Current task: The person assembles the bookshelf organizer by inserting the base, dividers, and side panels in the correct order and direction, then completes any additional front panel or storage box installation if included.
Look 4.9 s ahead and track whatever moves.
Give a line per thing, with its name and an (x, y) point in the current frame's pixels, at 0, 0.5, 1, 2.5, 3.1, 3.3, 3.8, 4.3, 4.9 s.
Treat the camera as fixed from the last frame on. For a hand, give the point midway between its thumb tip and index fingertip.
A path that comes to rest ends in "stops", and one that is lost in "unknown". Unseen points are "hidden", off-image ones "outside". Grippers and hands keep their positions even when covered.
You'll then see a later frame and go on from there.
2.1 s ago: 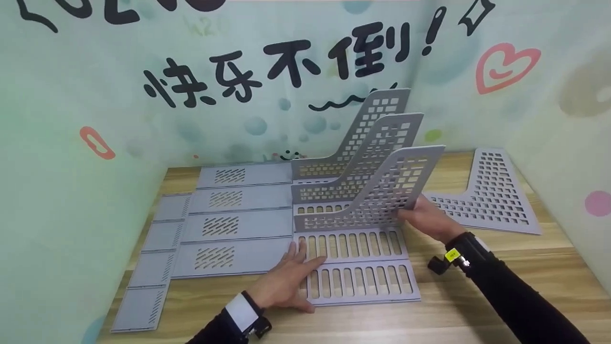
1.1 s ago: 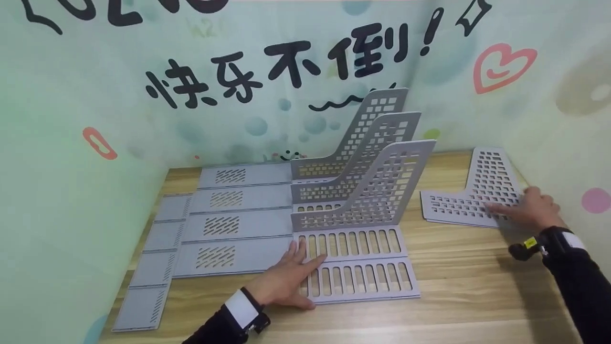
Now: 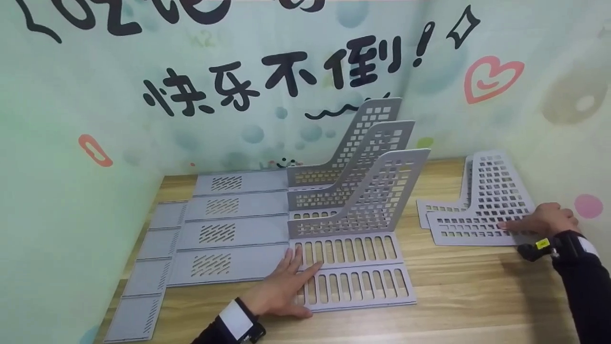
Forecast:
gray L-shaped mesh divider: (495, 204) (506, 192) (524, 199) (475, 225) (427, 228) (411, 236) (392, 235) (389, 225) (389, 225)
gray L-shaped mesh divider: (458, 204) (458, 204) (458, 204) (458, 204) (458, 204) (458, 204) (458, 204) (458, 204) (490, 214)
right hand: (522, 217) (521, 195) (531, 203) (465, 228) (420, 230) (403, 237) (387, 236) (500, 208) (504, 230)

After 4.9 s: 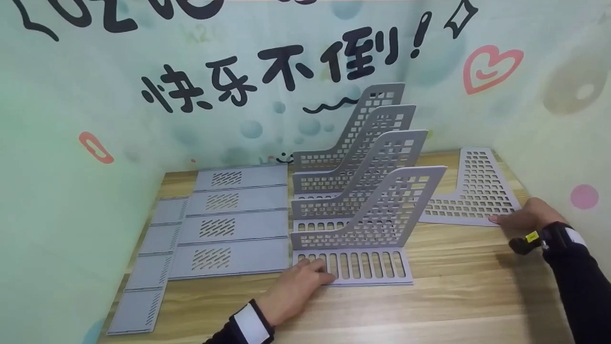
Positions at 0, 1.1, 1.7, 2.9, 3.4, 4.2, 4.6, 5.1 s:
gray L-shaped mesh divider: (479, 193) (504, 179) (508, 198) (522, 234) (517, 247) (513, 245) (514, 249) (479, 244)
left hand: (328, 278) (314, 271) (305, 268) stops
right hand: (501, 217) (516, 199) (521, 219) (511, 231) (512, 238) (514, 245) (517, 247) (489, 249)

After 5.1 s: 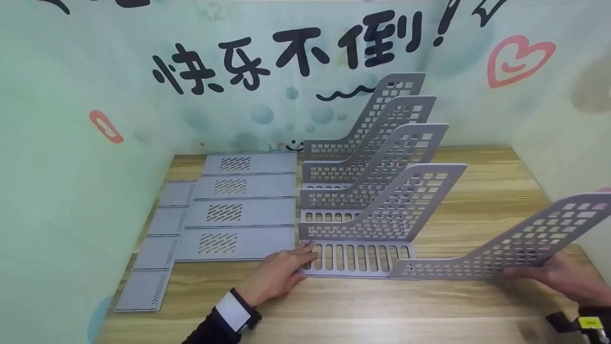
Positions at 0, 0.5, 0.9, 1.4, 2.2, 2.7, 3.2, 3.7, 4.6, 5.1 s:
gray slotted organizer base: (352, 219) (352, 219) (352, 219) (352, 219) (357, 220) (368, 222) (376, 224) (383, 227) (383, 228) (385, 232)
gray L-shaped mesh divider: (388, 167) (388, 167) (388, 167) (388, 167) (395, 170) (403, 170) (407, 172) (416, 176) stops
gray L-shaped mesh divider: (401, 208) (401, 208) (401, 208) (401, 208) (412, 203) (428, 199) (435, 201) (448, 202) stops
gray L-shaped mesh divider: (523, 247) (461, 249) (420, 248) (410, 246) (426, 244) (451, 240) (464, 240) (478, 241) (477, 241) (479, 232)
left hand: (312, 258) (312, 259) (311, 259) (311, 260) (315, 265) (313, 262) (297, 252) (268, 249) (304, 167) (303, 177)
right hand: (503, 250) (439, 256) (403, 252) (395, 249) (415, 249) (438, 243) (448, 246) (464, 247) (450, 269) (443, 261)

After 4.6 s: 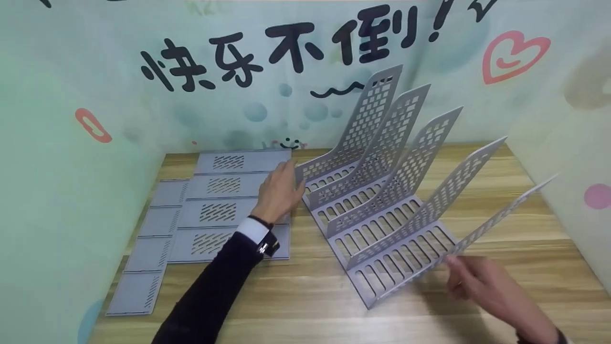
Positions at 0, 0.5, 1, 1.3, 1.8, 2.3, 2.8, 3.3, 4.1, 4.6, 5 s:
gray L-shaped mesh divider: (411, 171) (409, 171) (401, 181) (392, 178) (383, 177) stops
gray L-shaped mesh divider: (441, 199) (441, 202) (443, 188) (432, 183) (424, 178) stops
gray L-shaped mesh divider: (473, 239) (475, 229) (486, 200) (475, 190) (463, 180) stops
large gray vented back panel: (236, 203) (236, 203) (236, 203) (236, 203) (236, 203) (236, 203) (236, 203) (238, 203) (221, 184) (180, 87) (249, 78)
left hand: (299, 165) (298, 175) (305, 228) (304, 245) (276, 237) (196, 223) (192, 226) (191, 230) (166, 188) (119, 161) (196, 151)
right hand: (446, 267) (439, 259) (468, 226) (462, 218) (460, 212) (481, 222) (471, 230) (461, 232) (461, 230) (452, 208) (401, 178)

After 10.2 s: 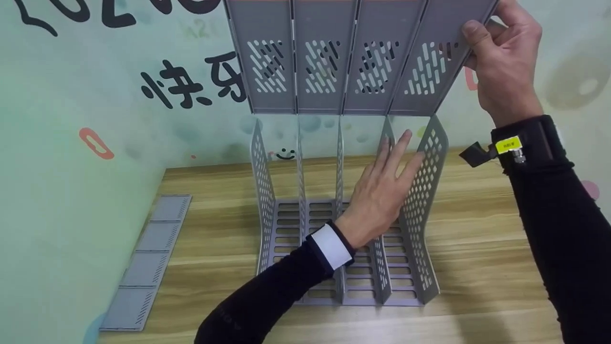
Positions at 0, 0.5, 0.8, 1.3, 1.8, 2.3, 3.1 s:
gray L-shaped mesh divider: (384, 177) (385, 181) (384, 181) (382, 192) stops
left hand: (404, 164) (392, 144) (391, 144) (358, 145) (342, 143) (316, 136) unknown

